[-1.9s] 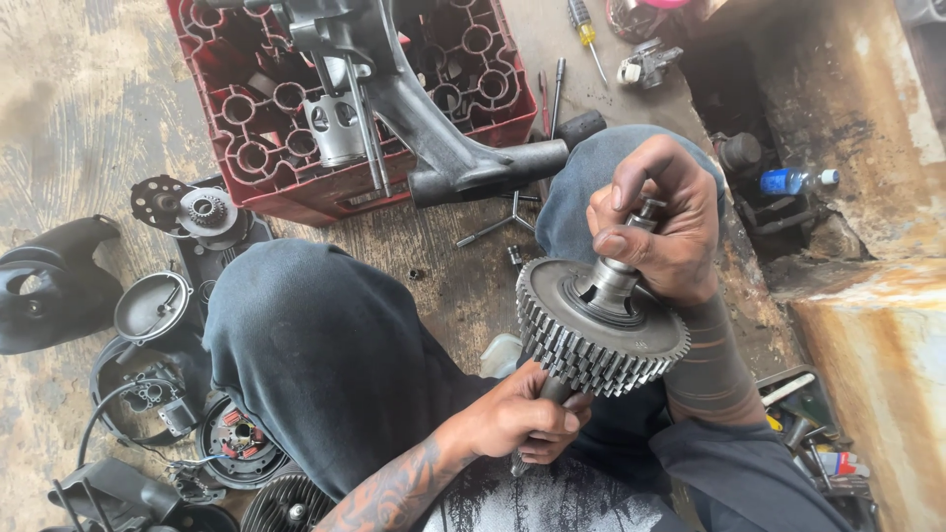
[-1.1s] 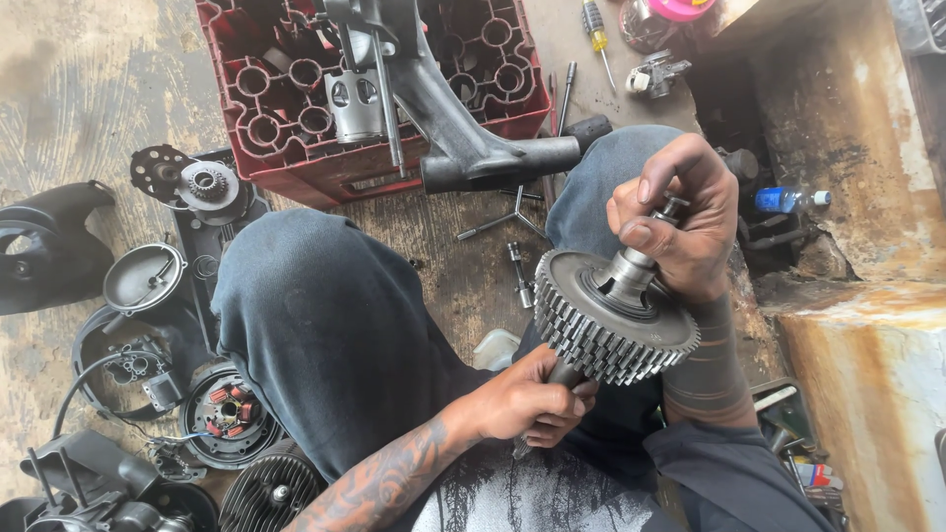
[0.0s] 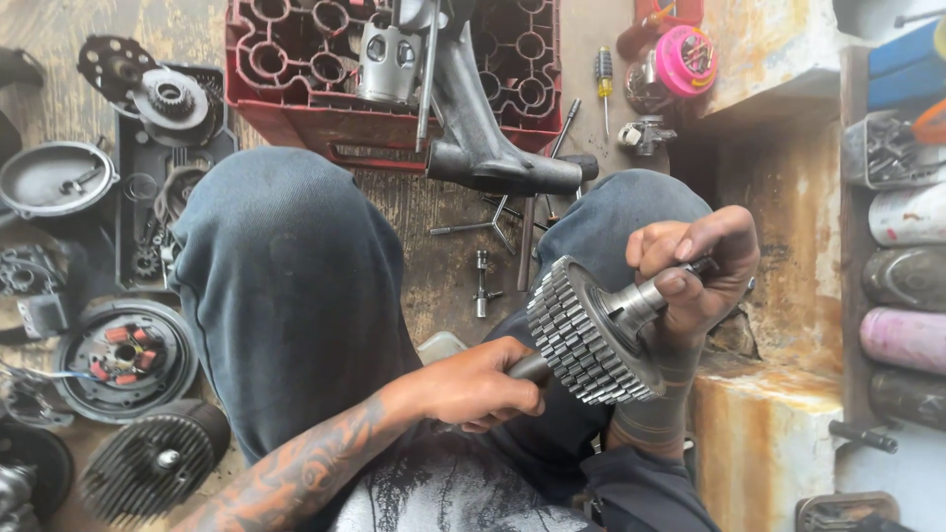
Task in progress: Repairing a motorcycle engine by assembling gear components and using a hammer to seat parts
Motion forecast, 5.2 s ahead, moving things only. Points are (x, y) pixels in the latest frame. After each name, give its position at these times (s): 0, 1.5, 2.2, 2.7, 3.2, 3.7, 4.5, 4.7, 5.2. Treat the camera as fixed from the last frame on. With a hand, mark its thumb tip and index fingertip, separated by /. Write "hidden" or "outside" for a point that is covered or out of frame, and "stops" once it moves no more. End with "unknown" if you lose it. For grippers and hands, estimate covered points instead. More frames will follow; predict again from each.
steel shaft with stacked gears: (591, 334) (570, 328) (574, 326) (575, 325) (571, 322) (569, 321) (601, 361) (582, 351) (480, 220)
left hand: (543, 407)/(515, 401) (551, 393)/(494, 399) (554, 392)/(499, 398) (555, 393)/(500, 399) (554, 391)/(498, 397) (554, 390)/(497, 398) (574, 428)/(583, 397) (552, 411)/(570, 381) (499, 291)/(476, 328)
right hand: (668, 269)/(692, 252) (634, 234)/(666, 226) (637, 228)/(666, 221) (638, 226)/(669, 219) (633, 219)/(662, 213) (629, 216)/(658, 211) (699, 334)/(725, 295) (691, 334)/(689, 326) (772, 245)/(742, 216)

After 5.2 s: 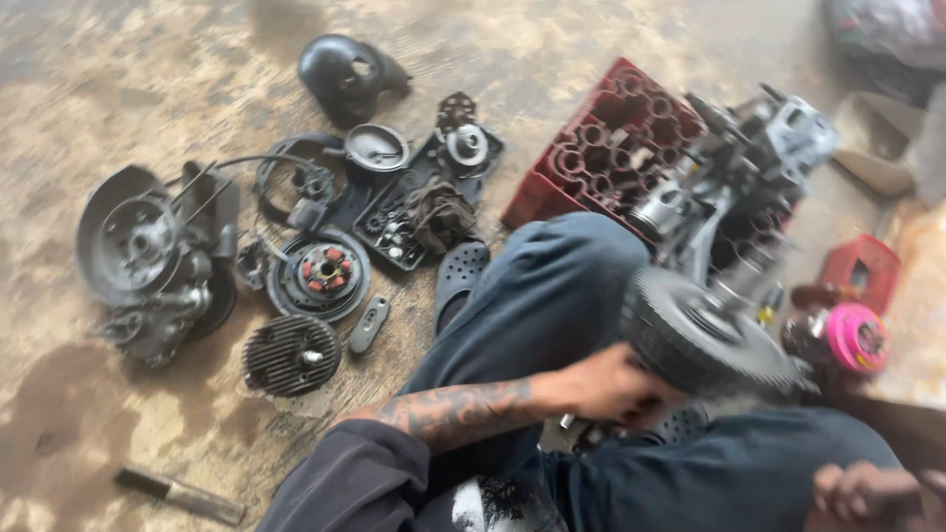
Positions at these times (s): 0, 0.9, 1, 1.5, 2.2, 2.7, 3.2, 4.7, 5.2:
steel shaft with stacked gears: (702, 337) (651, 393) (653, 393) (629, 440) (570, 417) (559, 461) (564, 382) (517, 345) (483, 331)
left hand: (685, 395)/(643, 412) (611, 425)/(610, 444) (613, 427)/(611, 447) (598, 462)/(590, 460) (595, 410)/(602, 403) (552, 446)/(540, 434) (559, 380)/(570, 368) (537, 326)/(531, 329) (496, 300)/(485, 319)
right hand: (935, 530)/(911, 484) (649, 433)/(680, 392) (653, 432)/(682, 396) (664, 484)/(666, 488) (642, 506)/(739, 485) (614, 435)/(602, 413) (600, 357)/(595, 363) (541, 358)/(539, 361) (513, 326)/(520, 306)

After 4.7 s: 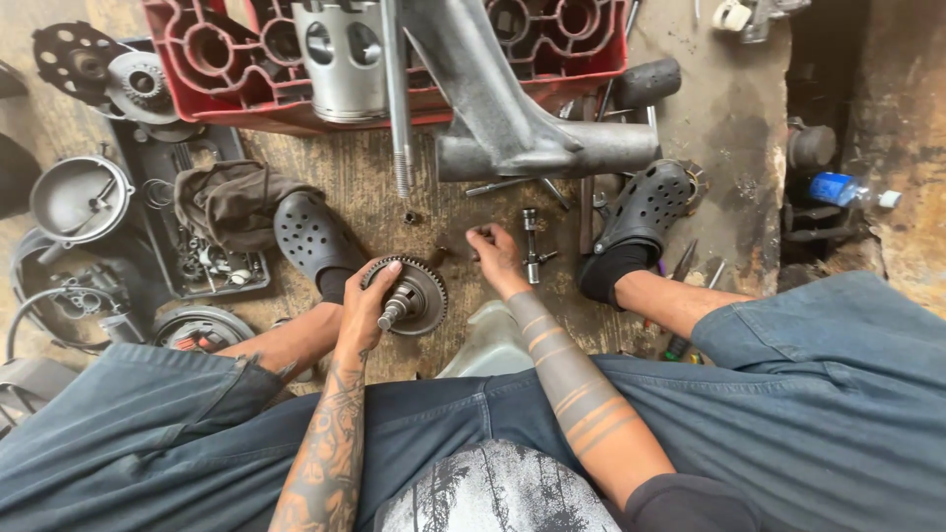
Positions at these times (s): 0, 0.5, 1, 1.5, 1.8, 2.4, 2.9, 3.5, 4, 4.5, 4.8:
steel shaft with stacked gears: (406, 297) (377, 288) (382, 286) (231, 445) outside outside outside outside outside outside outside
small steel nut: (412, 217) (410, 220) (468, 237) (446, 279) (389, 388) (339, 497) (385, 448) (400, 404) (410, 391) (417, 368) (420, 360)
left hand: (406, 264)/(410, 259) (359, 251)/(373, 269) (353, 253)/(389, 261) (219, 404)/(238, 351) outside outside outside outside outside outside/(147, 526) outside/(170, 514)
right hand: (468, 232)/(472, 232) (412, 237)/(404, 207) (456, 221)/(459, 221) (411, 334)/(388, 304) (417, 371)/(386, 334) (400, 489)/(372, 417) (423, 457)/(405, 373) (441, 411)/(418, 349) (453, 396)/(425, 342) (417, 366)/(450, 335) (438, 292)/(505, 333)

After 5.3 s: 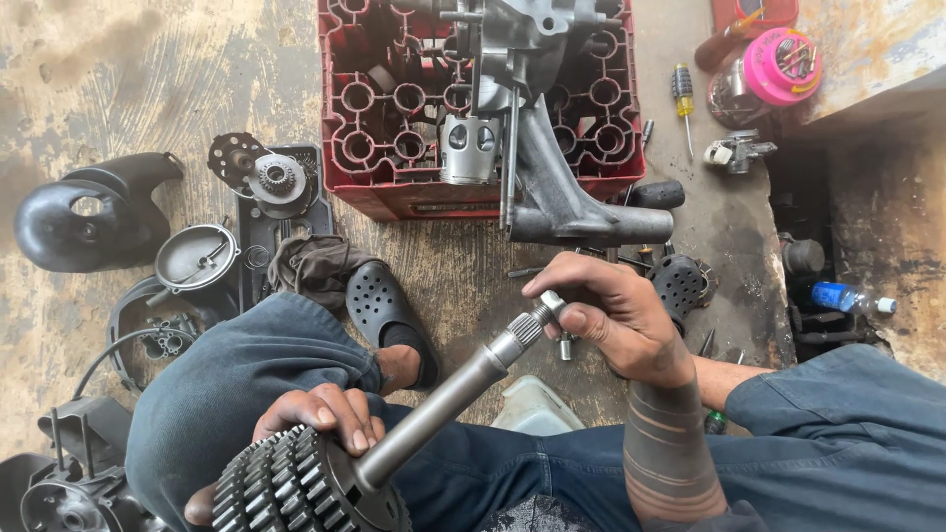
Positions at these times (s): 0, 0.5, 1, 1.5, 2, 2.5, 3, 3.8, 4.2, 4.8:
left hand: (197, 514)/(327, 424) (201, 514)/(331, 423) (196, 511)/(328, 423) (195, 509)/(326, 422) (197, 495)/(330, 414) (204, 493)/(335, 413) (201, 491)/(334, 414) (207, 493)/(337, 414) (210, 493)/(341, 416) (215, 490)/(343, 420)
right hand: (567, 313)/(530, 294) (565, 311)/(530, 306) (560, 322)/(531, 298) (561, 316)/(529, 315) (557, 319)/(535, 287) (554, 323)/(537, 287) (558, 319)/(532, 287) (554, 329)/(552, 294) (556, 334)/(544, 298) (562, 342)/(548, 303)

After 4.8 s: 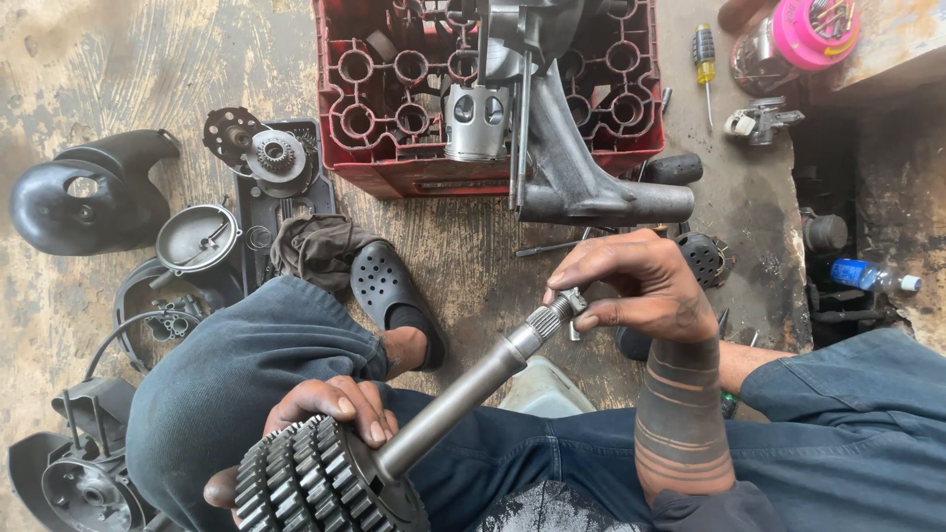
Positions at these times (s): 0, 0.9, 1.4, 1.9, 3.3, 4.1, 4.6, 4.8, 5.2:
steel shaft with stacked gears: (336, 477) (335, 475) (332, 464) (371, 460) (466, 293) (505, 294) (499, 304) (494, 308) (501, 297)
small steel nut: (572, 300) (566, 283) (563, 273) hidden hidden hidden hidden hidden hidden
left hand: (216, 489)/(348, 413) (210, 483)/(345, 408) (208, 448)/(344, 389) (253, 453)/(360, 386) (444, 262)/(447, 274) (482, 261)/(479, 265) (472, 270)/(473, 269) (466, 281)/(465, 282) (485, 273)/(480, 274)
right hand: (577, 328)/(562, 288) (559, 279)/(590, 305) (616, 270)/(539, 262) (524, 249)/(526, 293) (632, 240)/(618, 231) (524, 284)/(528, 256) (513, 313)/(517, 275) (503, 344)/(502, 284) (503, 324)/(502, 271)

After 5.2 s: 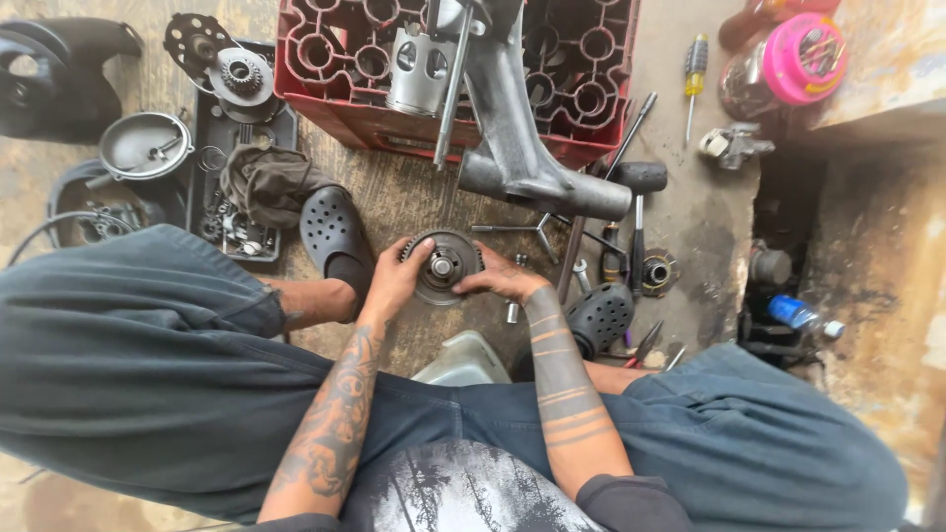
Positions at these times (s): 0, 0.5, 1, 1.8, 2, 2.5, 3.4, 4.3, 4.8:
steel shaft with stacked gears: (442, 267) (434, 280) (441, 264) (426, 280) stops
claw hammer with brown handle: (572, 248) (572, 248) (572, 248) (572, 248) (572, 248) (595, 244) outside (816, 121) (811, 131)
left hand: (432, 242)/(429, 242) (424, 242)/(426, 258) (414, 224)/(427, 233) (409, 243)/(416, 259) (426, 250)/(416, 257) (448, 277)/(426, 256) outside outside outside
right hand: (435, 293)/(450, 244) (441, 307)/(457, 258) (446, 296)/(457, 246) (451, 303)/(443, 267) (460, 292)/(467, 267) (542, 257)/(560, 261) (684, 228)/(677, 220) (511, 182)/(552, 137) (523, 183)/(562, 135)

